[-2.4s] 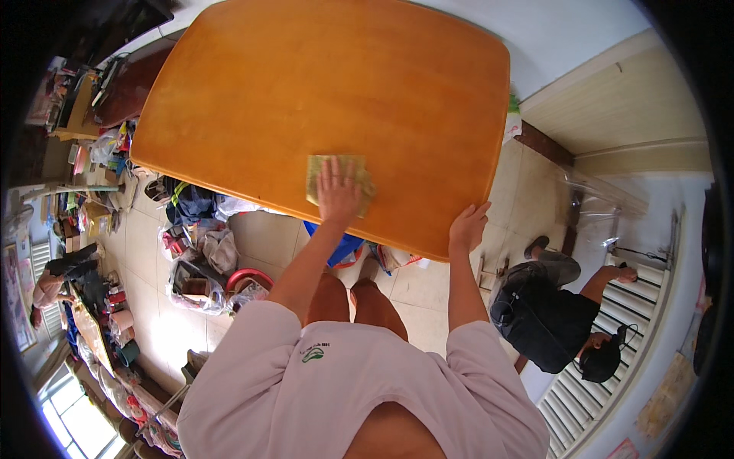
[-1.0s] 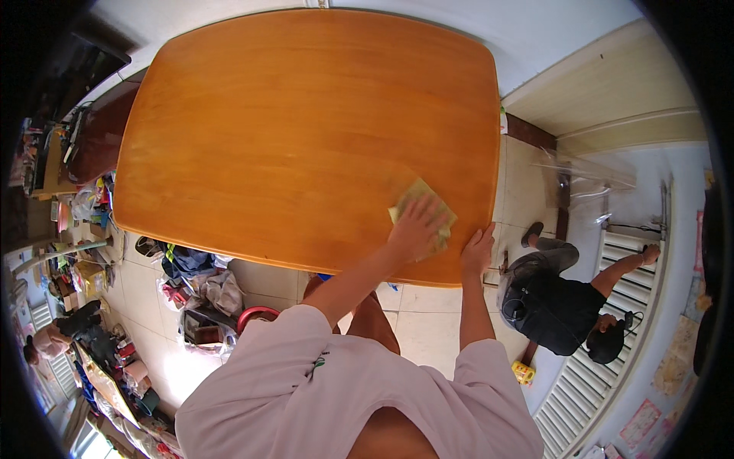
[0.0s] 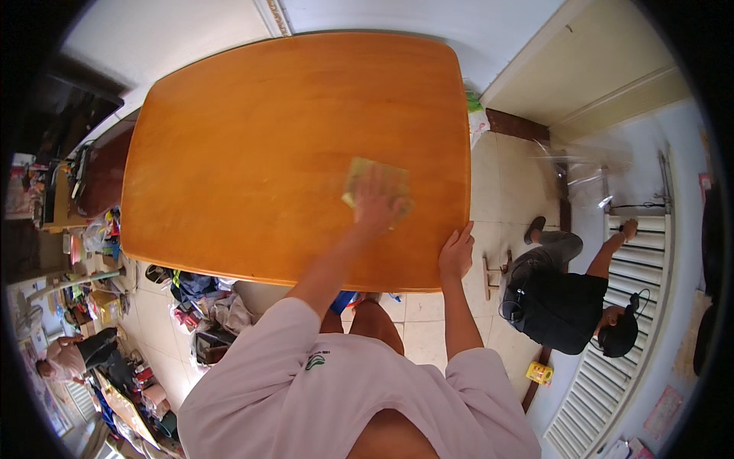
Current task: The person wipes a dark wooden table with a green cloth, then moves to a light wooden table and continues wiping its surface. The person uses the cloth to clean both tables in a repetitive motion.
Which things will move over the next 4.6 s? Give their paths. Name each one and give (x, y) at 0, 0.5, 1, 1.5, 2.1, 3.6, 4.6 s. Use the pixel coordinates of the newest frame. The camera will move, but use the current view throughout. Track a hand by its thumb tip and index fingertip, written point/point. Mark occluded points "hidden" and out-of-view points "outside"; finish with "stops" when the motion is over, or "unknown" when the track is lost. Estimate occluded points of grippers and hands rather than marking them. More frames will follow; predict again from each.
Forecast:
yellow-green cleaning cloth: (377, 189) (297, 153) (221, 190) (365, 166) (224, 151) (362, 97) (314, 78)
left hand: (396, 198)/(391, 173) (307, 155)/(301, 134) (241, 181)/(226, 172) (385, 184)/(392, 166) (243, 136)/(231, 127) (380, 116)/(383, 99) (337, 81)/(327, 67)
right hand: (455, 232)/(471, 223) (462, 236)/(479, 226) (415, 200)/(438, 188) (404, 195)/(429, 187) (404, 197)/(429, 189) unknown

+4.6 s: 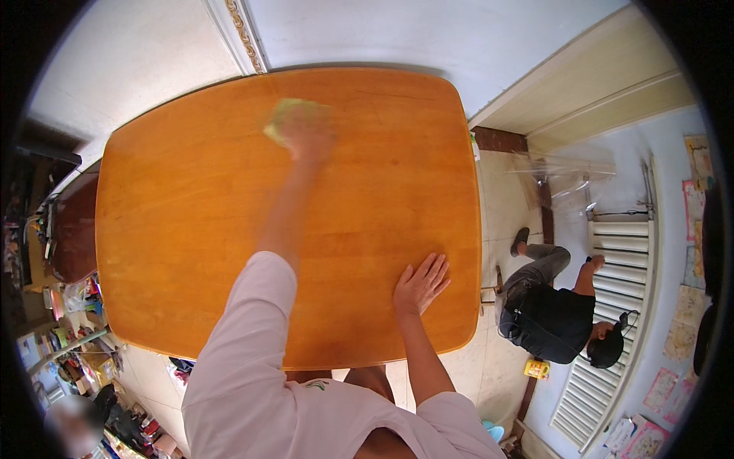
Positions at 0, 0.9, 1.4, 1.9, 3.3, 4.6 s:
yellow-green cleaning cloth: (297, 124) (192, 165) (418, 148) (218, 129) (188, 149) (250, 174)
left hand: (323, 127)/(311, 110) (209, 146)/(193, 143) (428, 168)/(432, 154) (237, 121)/(227, 108) (197, 149)/(186, 138) (268, 184)/(260, 164)

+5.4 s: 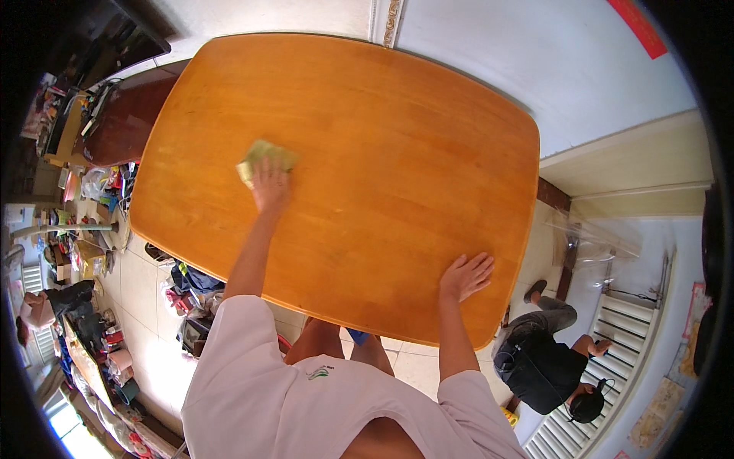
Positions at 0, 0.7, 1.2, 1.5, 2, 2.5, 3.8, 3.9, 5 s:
yellow-green cleaning cloth: (266, 165) (297, 144) (262, 223) (306, 255) (384, 248) (375, 278) (410, 286) (412, 285) (365, 261)
left hand: (288, 175)/(280, 158) (307, 142)/(300, 124) (276, 221)/(267, 200) (328, 263)/(333, 248) (378, 243)/(377, 227) (457, 350)/(469, 344) (474, 417)/(483, 424) (478, 418)/(486, 425) (223, 283)/(225, 274)
right hand: (466, 257)/(488, 255) (468, 258)/(489, 255) (465, 255)/(487, 253) (450, 245)/(462, 238) (372, 283)/(373, 269) (412, 279)/(417, 266) (423, 286)/(424, 275) (422, 286)/(424, 275) (363, 264)/(371, 246)

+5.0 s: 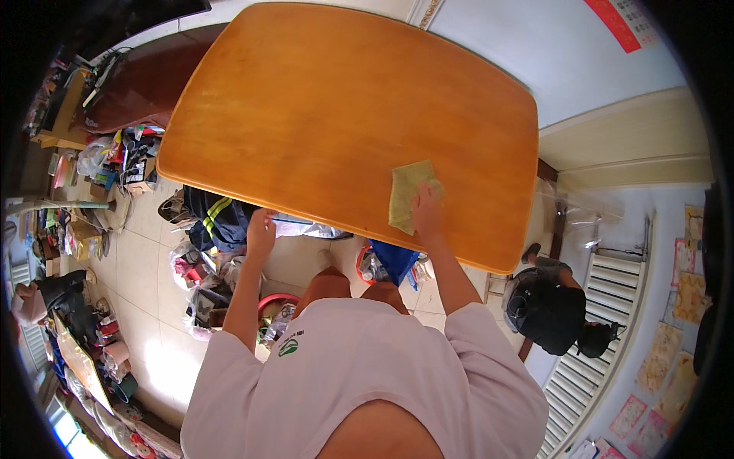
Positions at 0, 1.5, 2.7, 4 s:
yellow-green cleaning cloth: (413, 195) (303, 184) (245, 174) (246, 152)
left hand: (270, 222)/(273, 212) (287, 198)/(286, 174) (262, 179)/(254, 162) (258, 158)/(255, 143)
right hand: (412, 197)/(418, 182) (317, 191)/(322, 169) (422, 225)/(438, 206) (433, 226)/(448, 216)

